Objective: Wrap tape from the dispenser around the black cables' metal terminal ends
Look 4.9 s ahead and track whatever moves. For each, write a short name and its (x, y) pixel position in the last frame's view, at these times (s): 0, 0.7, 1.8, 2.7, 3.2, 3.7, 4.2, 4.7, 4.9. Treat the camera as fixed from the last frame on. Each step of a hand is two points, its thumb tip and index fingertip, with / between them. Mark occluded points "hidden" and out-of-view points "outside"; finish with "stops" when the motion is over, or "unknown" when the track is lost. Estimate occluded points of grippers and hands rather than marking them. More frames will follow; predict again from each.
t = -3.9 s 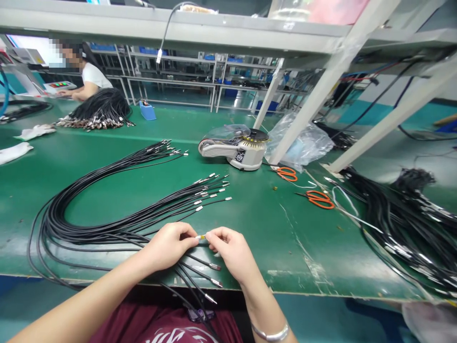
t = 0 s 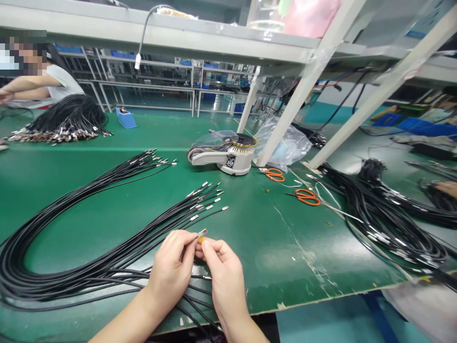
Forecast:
black cable with metal terminal: (201, 232) (201, 233) (202, 233) (203, 232) (200, 232) (199, 236) (198, 237) (197, 239) (195, 251)
small piece of yellow tape: (201, 240) (200, 238) (200, 239) (201, 238) (199, 238) (197, 239) (196, 239) (194, 242) (193, 254)
left hand: (194, 242)/(200, 240) (193, 244)/(204, 244) (192, 246)/(204, 244) (193, 245)/(203, 236) (192, 241)/(197, 242) (194, 239)/(192, 252) (198, 240)/(193, 250) (195, 245)/(191, 258) (193, 256)/(186, 270)
right hand: (203, 240)/(200, 246) (202, 238)/(199, 244) (203, 240)/(199, 244) (202, 239)/(199, 244) (201, 241)/(198, 242) (200, 242)/(197, 244) (199, 243)/(196, 245) (197, 244)/(196, 249) (195, 252)/(196, 251)

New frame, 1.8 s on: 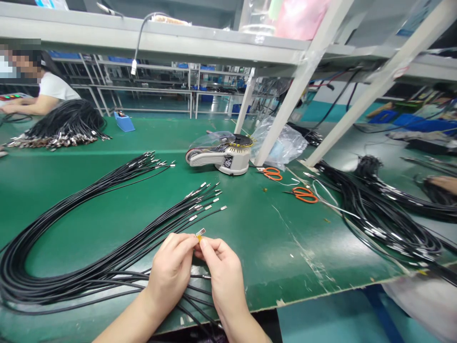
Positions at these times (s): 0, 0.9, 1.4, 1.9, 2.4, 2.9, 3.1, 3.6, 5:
black cable with metal terminal: (201, 232) (201, 231) (199, 232) (198, 236) (197, 237) (196, 238) (194, 250) (208, 261) (203, 261)
small piece of yellow tape: (199, 238) (200, 237) (198, 238) (196, 238) (195, 239) (193, 241) (192, 253) (206, 261) hidden
left hand: (191, 245)/(203, 243) (193, 245)/(202, 235) (191, 241)/(196, 242) (193, 239)/(191, 252) (196, 239)/(192, 250) (193, 244)/(190, 257) (192, 254)/(185, 269) (198, 263)/(206, 266) (200, 262)/(205, 271)
right hand: (201, 239)/(198, 243) (201, 238)/(198, 243) (199, 240)/(197, 241) (199, 241)/(196, 243) (197, 242)/(195, 245) (196, 244)/(195, 248) (193, 251)/(195, 250) (216, 262)/(213, 252) (208, 265)/(202, 265)

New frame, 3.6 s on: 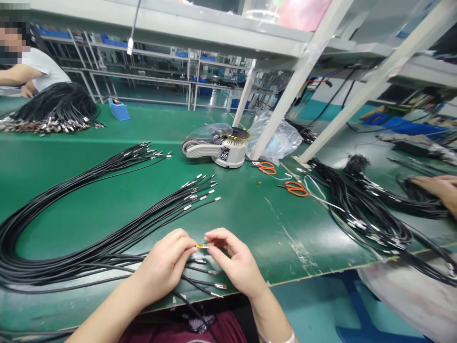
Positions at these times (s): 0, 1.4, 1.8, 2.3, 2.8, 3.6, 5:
left hand: (192, 247)/(199, 251) (194, 247)/(198, 255) (194, 244)/(199, 247) (199, 251)/(206, 247) (191, 249)/(195, 256) (204, 252)/(199, 265) (227, 210)/(233, 212)
right hand: (210, 247)/(206, 237) (202, 249)/(195, 249) (214, 237)/(209, 234) (207, 245)/(209, 251) (208, 243)/(209, 252) (210, 248)/(210, 257) (238, 205)/(239, 211)

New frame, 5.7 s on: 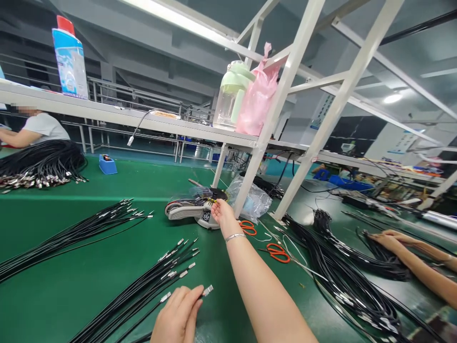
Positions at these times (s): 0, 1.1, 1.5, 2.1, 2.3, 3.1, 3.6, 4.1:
black cable with metal terminal: (207, 291) (211, 301) (212, 304) (212, 304) (212, 302) (209, 299) (209, 304) (208, 304)
small piece of yellow tape: (214, 201) (212, 311) (210, 311) (211, 308) (211, 307) (208, 303) (206, 308) (205, 308)
left hand: (197, 302)/(205, 289) (198, 314)/(208, 304) (199, 317)/(209, 321) (198, 319)/(214, 311) (197, 319)/(215, 307) (198, 313)/(204, 304) (199, 311)/(201, 321) (202, 308)/(198, 323)
right hand: (217, 197)/(215, 199) (214, 312)/(208, 317) (211, 312)/(207, 316) (211, 310)/(207, 316) (210, 310)/(206, 317) (214, 310)/(210, 312) (210, 314)/(206, 317) (209, 313)/(204, 317)

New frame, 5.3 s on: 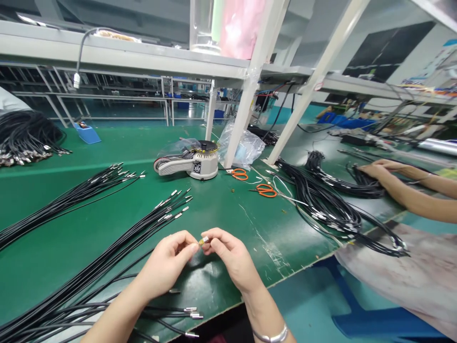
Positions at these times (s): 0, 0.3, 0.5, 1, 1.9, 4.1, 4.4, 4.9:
black cable with metal terminal: (204, 240) (206, 246) (208, 255) (202, 260) (215, 262) hidden hidden hidden
small piece of yellow tape: (201, 242) (204, 246) (206, 249) (212, 256) hidden hidden hidden hidden
small piece of yellow tape: hidden hidden hidden hidden hidden (204, 152) (181, 223) (167, 247)
left hand: (200, 245)/(197, 255) (203, 250)/(208, 251) (208, 255)/(209, 269) (193, 260)/(199, 261) (213, 262)/(213, 276) unknown
right hand: (208, 239)/(203, 241) (210, 241)/(212, 250) (211, 253)/(211, 260) (216, 252)/(219, 261) (221, 259)/(223, 269) (205, 146)/(204, 148) (182, 216)/(183, 221) (166, 246)/(169, 252)

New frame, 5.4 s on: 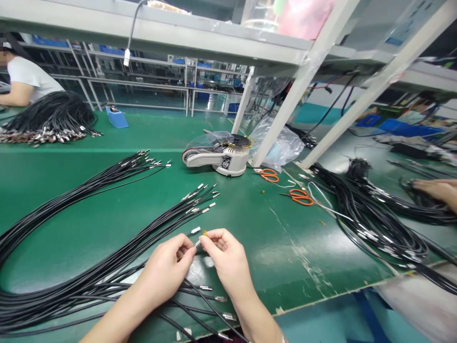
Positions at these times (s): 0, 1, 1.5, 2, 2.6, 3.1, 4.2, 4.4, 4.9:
black cable with metal terminal: (198, 244) (196, 242) (199, 245) (200, 250) (202, 252) (202, 252) (204, 262) (204, 290) hidden
black cable with metal terminal: (195, 231) (195, 231) (195, 231) (195, 231) (198, 236) (199, 238) (199, 236) (201, 245) (198, 240)
small piece of yellow tape: (205, 233) (206, 228) (206, 235) (205, 242) (228, 238) (209, 229) (207, 252) (205, 252) (200, 250)
left hand: (197, 246)/(195, 255) (193, 250)/(193, 251) (200, 252)/(201, 248) (203, 256)/(199, 237) (199, 238)/(200, 242) (201, 241)/(200, 244) (201, 242)/(202, 243) (199, 250)/(204, 250) (190, 248)/(196, 241)
right hand: (201, 236)/(205, 237) (203, 233)/(206, 234) (203, 238)/(206, 241) (204, 247)/(208, 250) (224, 244)/(227, 248) (206, 234)/(212, 236) (207, 257)/(211, 260) (214, 295)/(214, 304) (201, 254)/(200, 255)

